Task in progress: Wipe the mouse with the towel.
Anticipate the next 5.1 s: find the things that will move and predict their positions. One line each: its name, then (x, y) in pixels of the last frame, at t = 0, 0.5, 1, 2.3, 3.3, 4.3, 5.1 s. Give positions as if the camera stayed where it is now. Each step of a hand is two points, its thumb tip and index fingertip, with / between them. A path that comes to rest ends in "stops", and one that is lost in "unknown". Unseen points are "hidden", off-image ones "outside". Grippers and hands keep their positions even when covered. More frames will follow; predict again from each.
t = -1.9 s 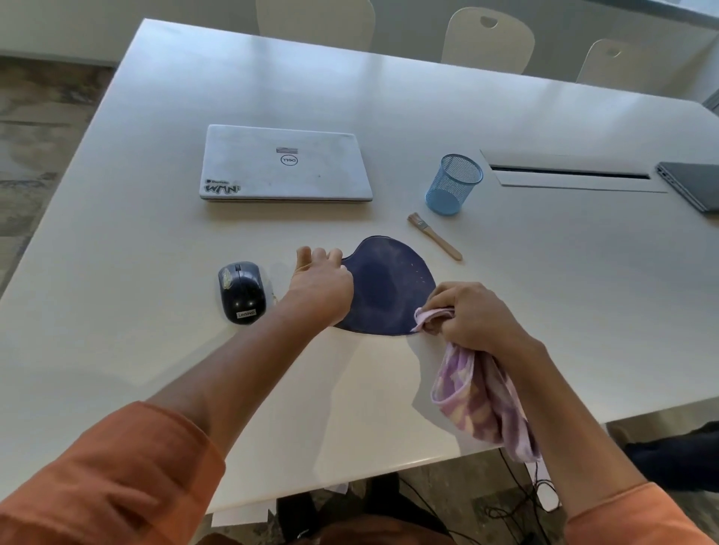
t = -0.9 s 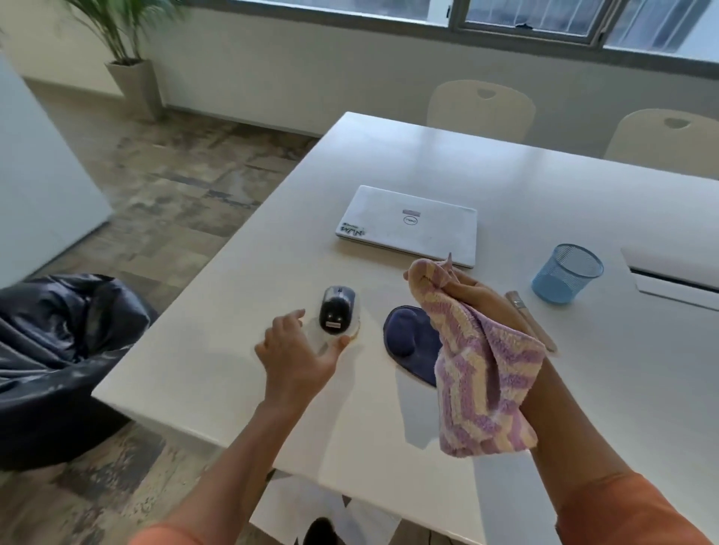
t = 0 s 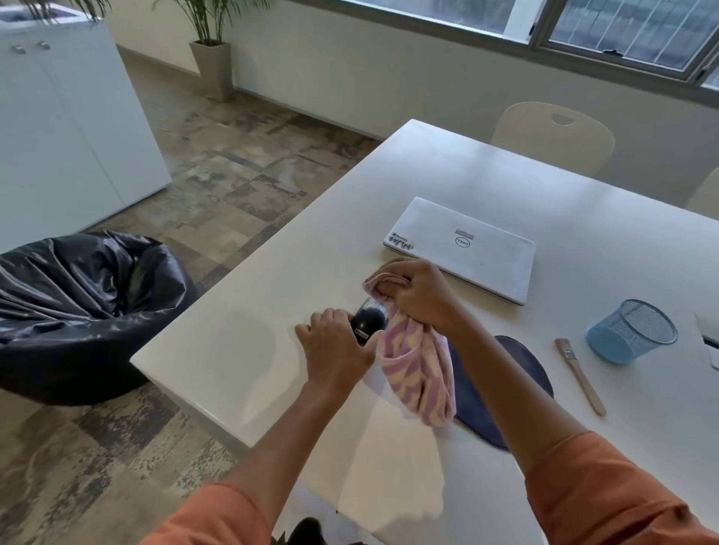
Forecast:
pink and purple striped towel: (416, 360) (400, 368) (413, 351) (425, 376) (473, 373) (458, 353) (472, 341)
left hand: (374, 329)/(352, 332) (361, 329)/(353, 336) (386, 328)/(356, 333) (383, 331)/(354, 334) (384, 332)/(361, 308) (456, 359)/(440, 332) (378, 331)/(343, 294)
right hand: (380, 294)/(367, 287) (370, 303)/(355, 305) (384, 290)/(383, 290) (404, 303)/(393, 301) (469, 302)/(468, 285) (470, 295)/(459, 282) (473, 289)/(467, 264)

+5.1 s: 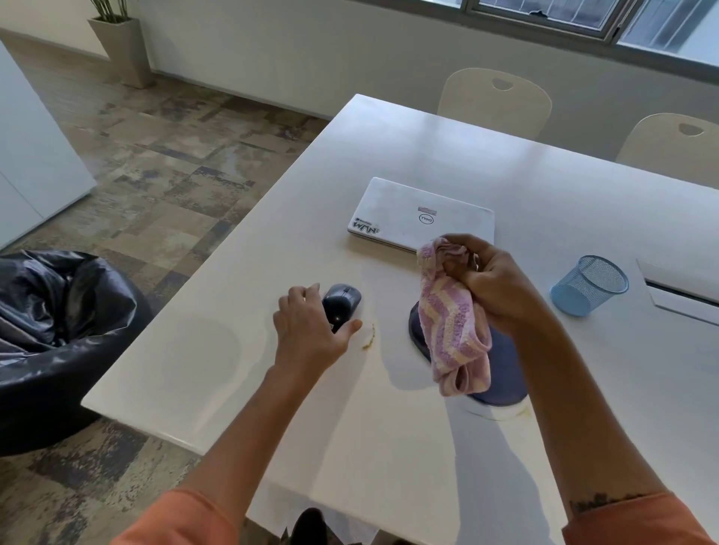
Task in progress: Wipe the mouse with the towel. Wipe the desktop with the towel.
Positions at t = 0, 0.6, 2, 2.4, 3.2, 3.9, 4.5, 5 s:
pink and purple striped towel: (452, 320) (426, 307) (364, 363) (395, 406) (552, 501) (643, 470) (386, 338) (366, 413)
black computer mouse: (339, 305) (318, 299) (287, 298) (289, 302) (295, 310) stops
dark blue mouse pad: (485, 360) (485, 360) (485, 360) (485, 360) (488, 354) (480, 340) (356, 207) (353, 228)
left hand: (357, 323)/(315, 290) (327, 315)/(304, 306) (299, 315)/(272, 304) (300, 322)/(258, 291) (440, 338)/(426, 297) (435, 306)/(425, 281) (349, 184)/(321, 159) (349, 201)/(321, 176)
right hand: (446, 268)/(438, 244) (412, 245)/(417, 245) (334, 366)/(346, 337) (363, 431)/(364, 388) (511, 525)/(494, 484) (653, 437)/(625, 404) (369, 325)/(364, 314) (347, 415)/(329, 398)

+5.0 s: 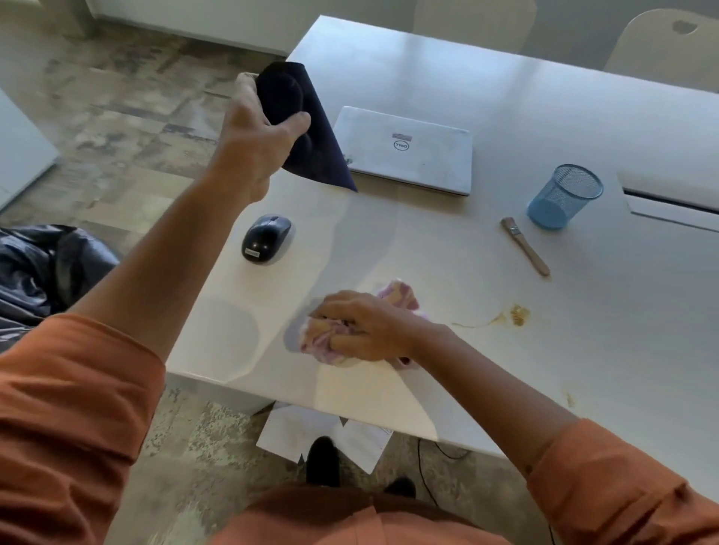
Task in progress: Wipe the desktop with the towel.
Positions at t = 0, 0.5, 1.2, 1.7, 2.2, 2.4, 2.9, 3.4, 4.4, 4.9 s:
pink and purple striped towel: (348, 328) (511, 382) (444, 267) (528, 329) (464, 285) (471, 301) (612, 369) outside (550, 398) outside
dark blue mouse pad: (303, 129) (355, 162) (358, 183) (380, 202) (388, 188) (380, 180) (412, 196) (430, 203) (395, 231) (411, 227)
left hand: (306, 115)/(274, 89) (353, 146)/(324, 120) (353, 164)/(321, 142) (373, 190)/(348, 168) (378, 175)/(355, 153) (366, 164)/(342, 144) (409, 178)/(374, 160) (436, 183)/(405, 159) (391, 219)/(373, 191) (404, 210)/(389, 184)
right hand: (330, 331)/(312, 319) (490, 405)/(469, 400) (437, 267)/(418, 248) (531, 346)/(501, 328) (462, 289)/(440, 272) (463, 323)/(438, 292) (607, 393)/(582, 364) outside (542, 404)/(512, 381) outside

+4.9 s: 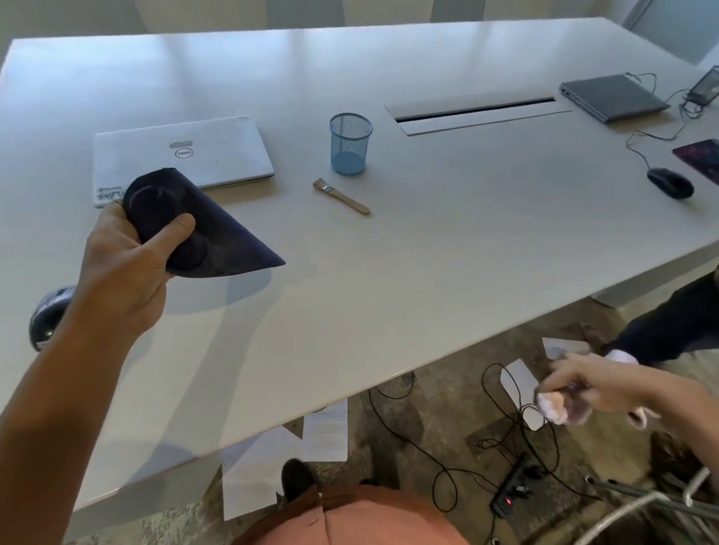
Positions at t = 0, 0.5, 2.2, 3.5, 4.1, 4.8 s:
pink and purple striped towel: (571, 399) (375, 209) (485, 276) (384, 280) (548, 383) (478, 270)
dark blue mouse pad: (200, 229) (146, 215) (94, 199) (74, 275) (121, 291) (155, 304)
left hand: (186, 216)/(159, 197) (134, 207)/(111, 189) (74, 181)/(49, 180) (50, 271)/(21, 251) (92, 282)/(69, 264) (130, 295)/(109, 274)
right hand: (568, 395)/(538, 403) (373, 196)/(357, 194) (472, 227)/(475, 216) (381, 284)/(362, 281) (527, 378)/(507, 375) (454, 234)/(436, 225)

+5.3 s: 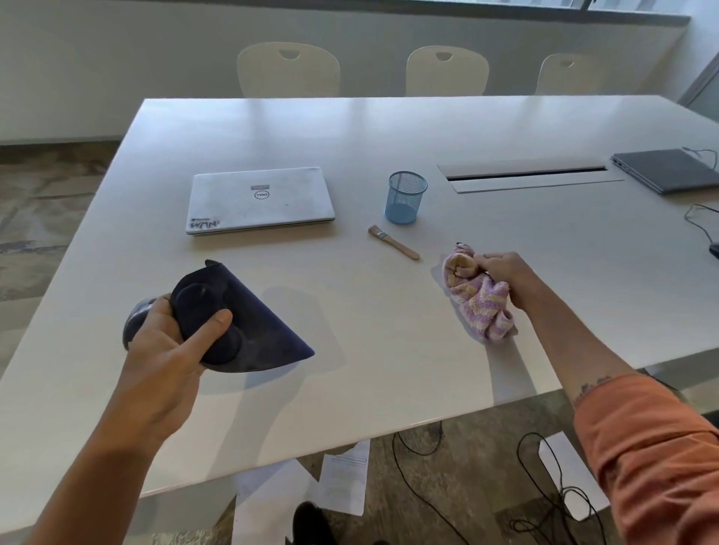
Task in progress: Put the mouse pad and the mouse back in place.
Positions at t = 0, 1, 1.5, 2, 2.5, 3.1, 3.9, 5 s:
black computer mouse: (137, 321) (137, 321) (137, 321) (137, 321) (137, 321) (137, 321) (133, 311) (212, 273)
dark blue mouse pad: (236, 323) (263, 274) (304, 274) (316, 289) stops
left hand: (222, 314)/(210, 292) (252, 267)/(248, 247) (277, 269)/(270, 261) (277, 301)/(259, 277) (276, 307)/(254, 284) (234, 308)/(209, 282) (111, 353)/(87, 345) (161, 339)/(124, 327)
right hand: (473, 263)/(471, 272) (368, 265)/(356, 288) (351, 278)/(350, 269) (357, 287)/(365, 263) (361, 292)/(371, 270) (277, 302)/(278, 271) (105, 323)/(176, 281) (218, 294)/(235, 264)

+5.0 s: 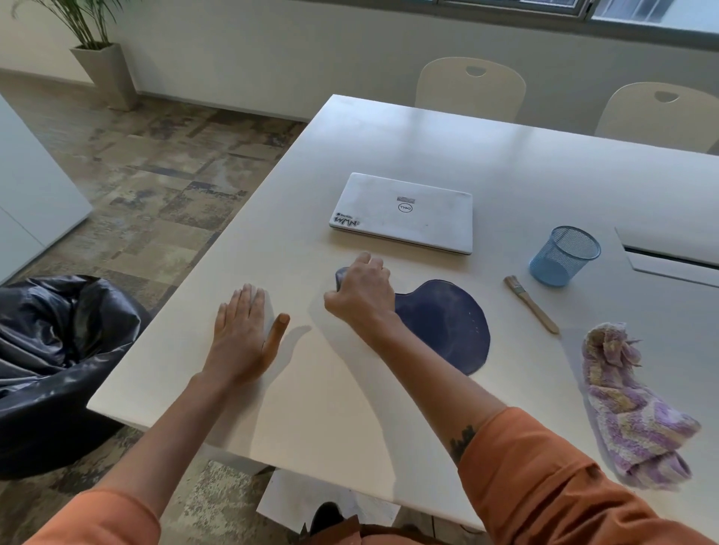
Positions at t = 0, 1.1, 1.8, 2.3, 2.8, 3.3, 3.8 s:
black computer mouse: (345, 279) (439, 309) (472, 321) stops
small wooden-handled brush: (531, 305) (531, 305) (527, 295) (524, 288) (539, 282) (614, 210) (585, 233)
left hand: (281, 317)/(258, 292) (372, 317)/(348, 287) (453, 297)/(428, 262) (510, 303)/(486, 266) (522, 295)/(494, 258) (580, 290)/(552, 249) (597, 289)/(571, 248)
right hand: (338, 293)/(362, 270) (412, 312)/(449, 296) (509, 296)/(521, 283) (523, 282)/(522, 287) (533, 267)/(535, 277) (630, 193)/(628, 204) (581, 229)/(585, 237)

